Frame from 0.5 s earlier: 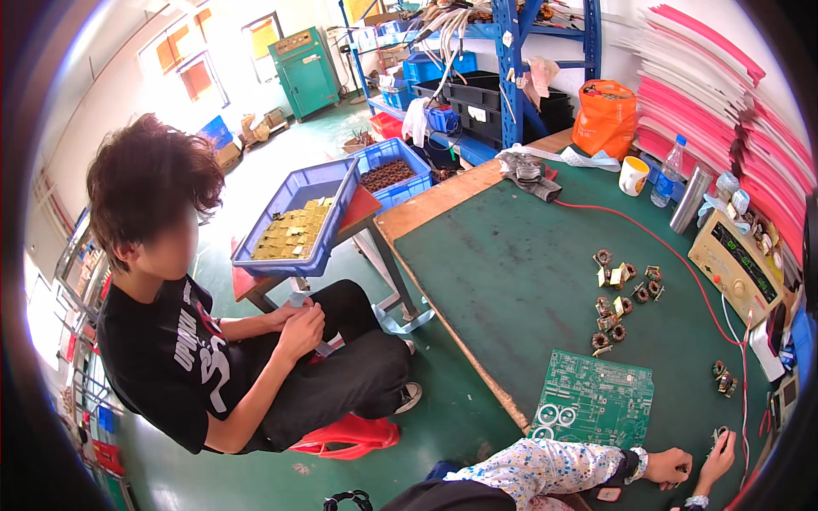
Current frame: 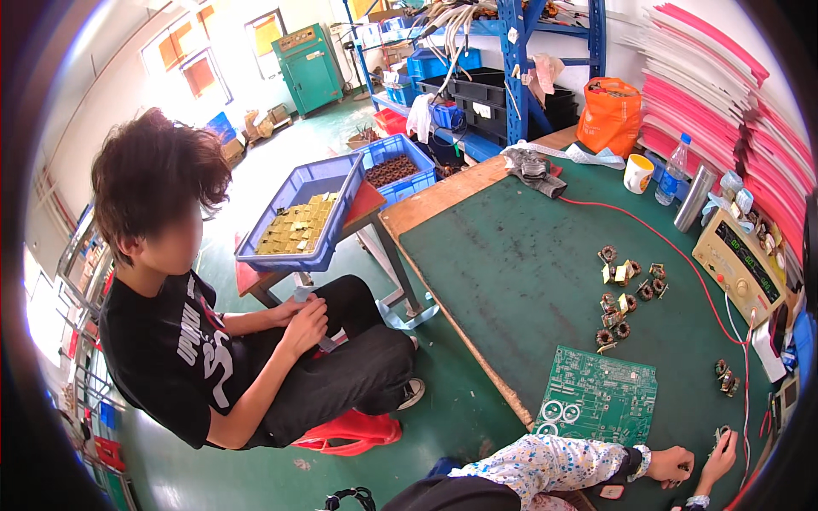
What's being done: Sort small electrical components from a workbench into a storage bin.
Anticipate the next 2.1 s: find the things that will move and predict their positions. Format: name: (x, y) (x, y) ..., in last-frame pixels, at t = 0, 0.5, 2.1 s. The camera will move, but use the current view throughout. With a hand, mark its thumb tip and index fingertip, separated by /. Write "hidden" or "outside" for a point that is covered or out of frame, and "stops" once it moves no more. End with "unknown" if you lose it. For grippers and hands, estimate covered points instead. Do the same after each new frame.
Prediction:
left hand: (683, 475)/(684, 473) (684, 475)/(683, 474) (675, 292)/(687, 290)

